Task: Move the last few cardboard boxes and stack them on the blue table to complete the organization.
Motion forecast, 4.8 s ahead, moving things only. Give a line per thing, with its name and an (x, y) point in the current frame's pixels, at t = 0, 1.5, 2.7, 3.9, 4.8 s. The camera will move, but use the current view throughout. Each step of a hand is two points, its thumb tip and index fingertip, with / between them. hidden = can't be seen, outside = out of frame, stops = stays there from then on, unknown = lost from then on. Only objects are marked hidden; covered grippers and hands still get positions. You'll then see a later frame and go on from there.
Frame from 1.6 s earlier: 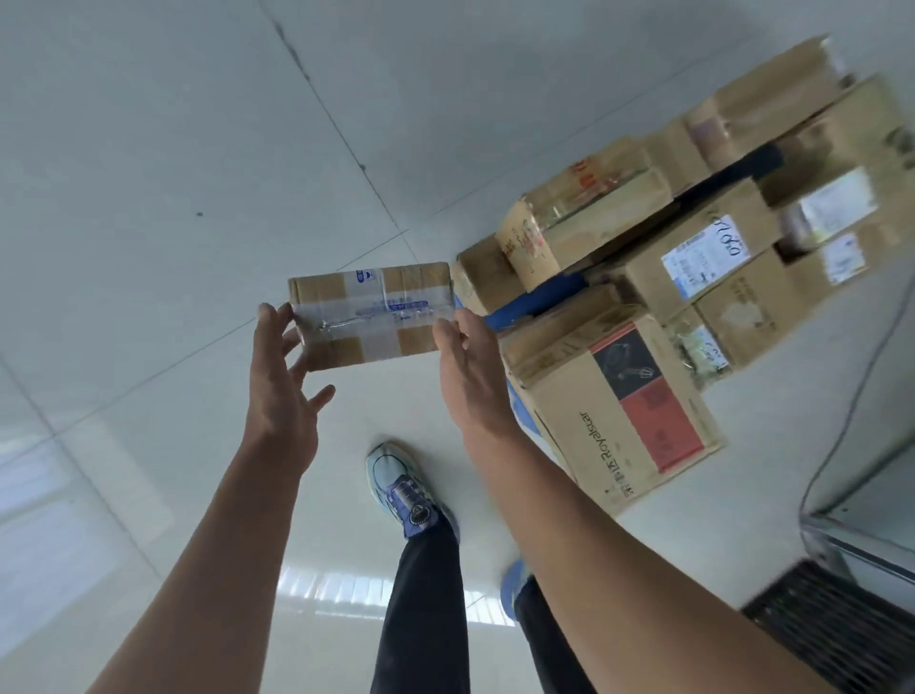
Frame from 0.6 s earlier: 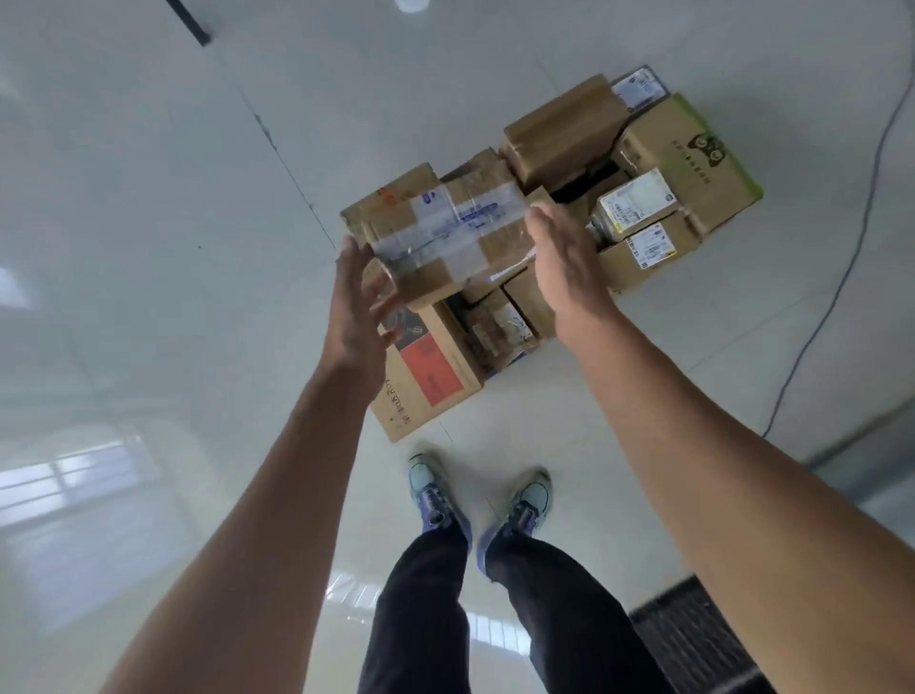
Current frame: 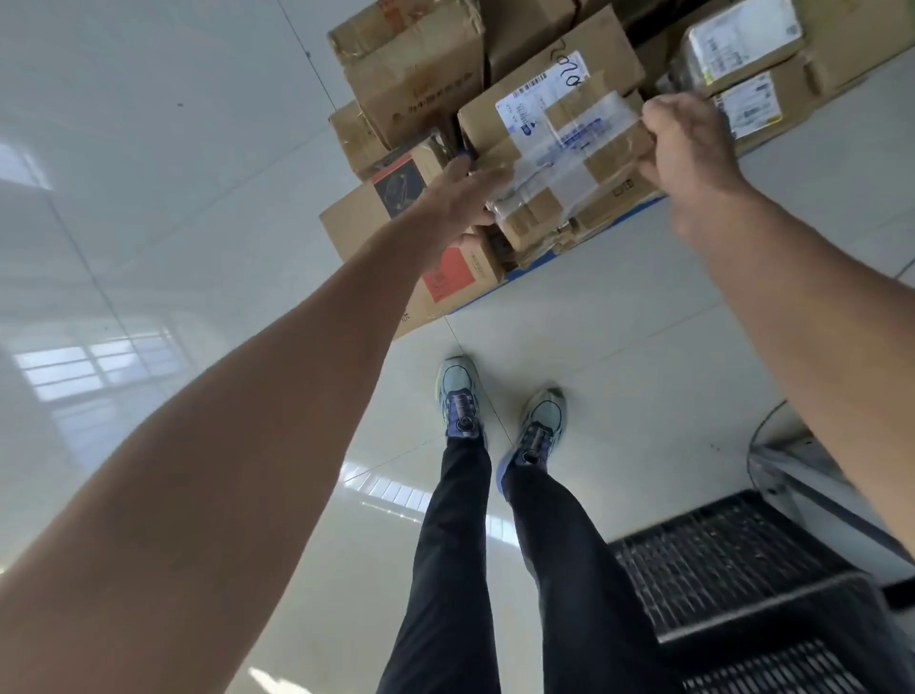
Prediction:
small cardboard box with crossed white tape: (563, 165) (561, 184) (548, 196) stops
left hand: (509, 174)/(489, 174) (498, 198)/(476, 181) (416, 215)/(420, 235) (411, 247)/(410, 266) (388, 240)/(400, 246)
right hand: (650, 112)/(635, 138) (636, 153)/(622, 159) (502, 314)/(496, 318) (475, 337)/(467, 325) (363, 339)/(382, 309)

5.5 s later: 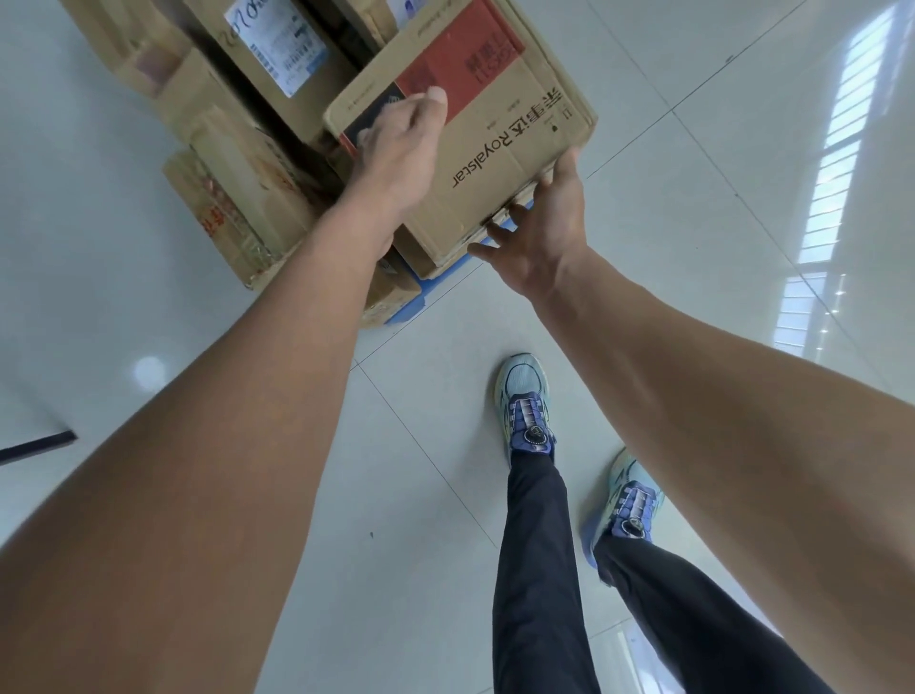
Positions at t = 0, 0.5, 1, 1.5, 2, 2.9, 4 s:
left hand: (436, 93)/(447, 107) (442, 9)/(464, 41) outside outside outside outside outside
right hand: (562, 143)/(512, 159) (689, 21)/(636, 93) outside outside outside outside outside

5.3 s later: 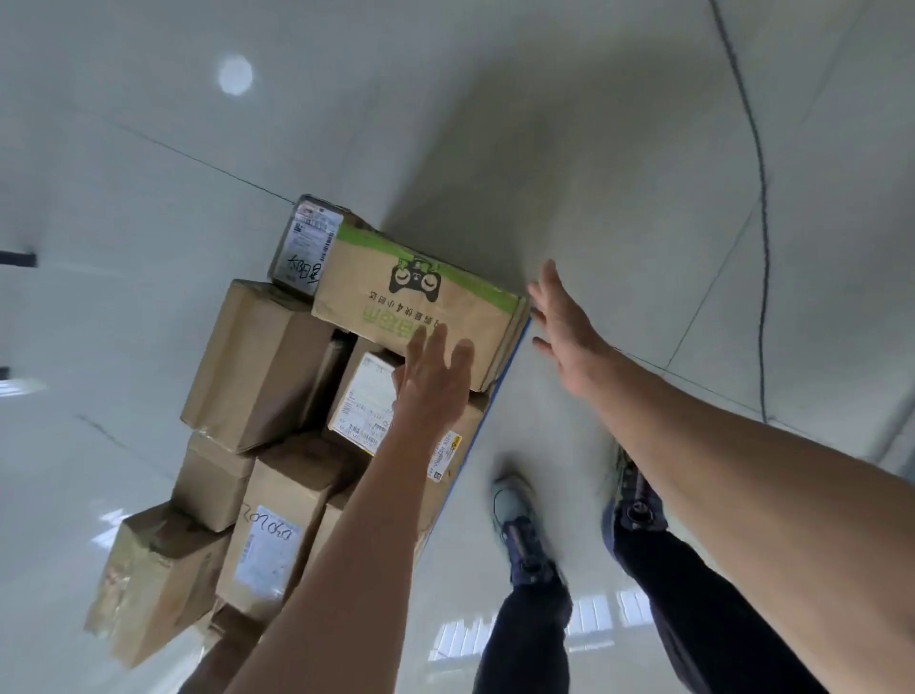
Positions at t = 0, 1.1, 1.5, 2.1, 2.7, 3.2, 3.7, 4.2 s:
left hand: (462, 336)/(442, 317) (346, 263)/(321, 267) (359, 265)/(347, 272) (360, 277)/(359, 282) (259, 255)/(264, 271) (178, 231)/(204, 263) (200, 313)/(218, 341) (219, 326)/(235, 349)
right hand: (545, 261)/(527, 280) (462, 231)/(469, 275) (441, 196)/(453, 238) (332, 183)/(355, 219) (250, 129)/(298, 171) (174, 150)/(239, 192) (202, 236)/(264, 255) (245, 266)/(283, 271)

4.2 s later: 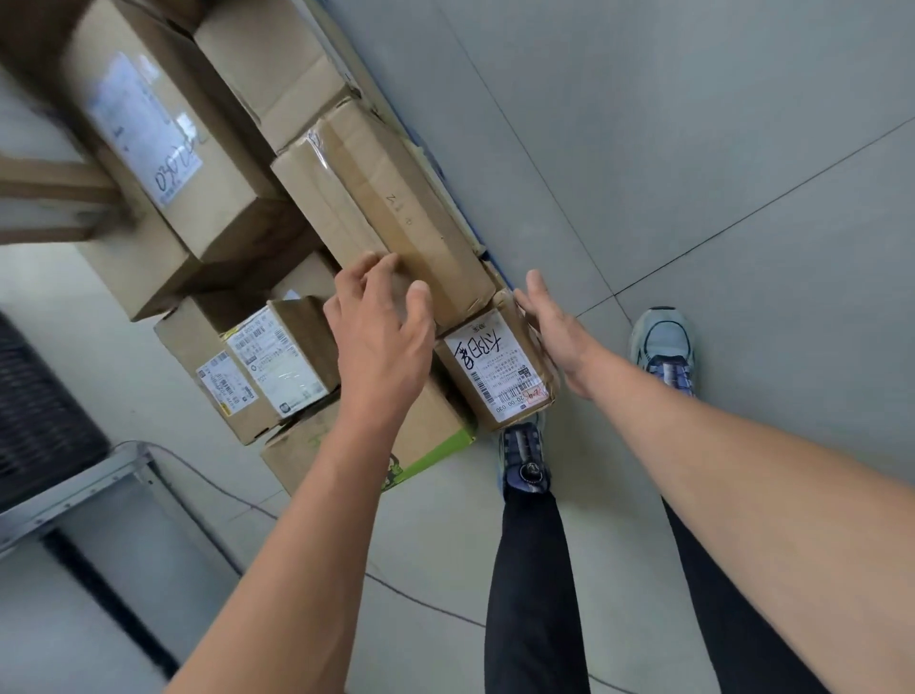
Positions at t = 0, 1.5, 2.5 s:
left hand: (411, 282)/(396, 255) (341, 129)/(319, 125) (255, 36)/(265, 53)
right hand: (532, 278)/(494, 320) (448, 5)/(437, 90) outside/(349, 62)

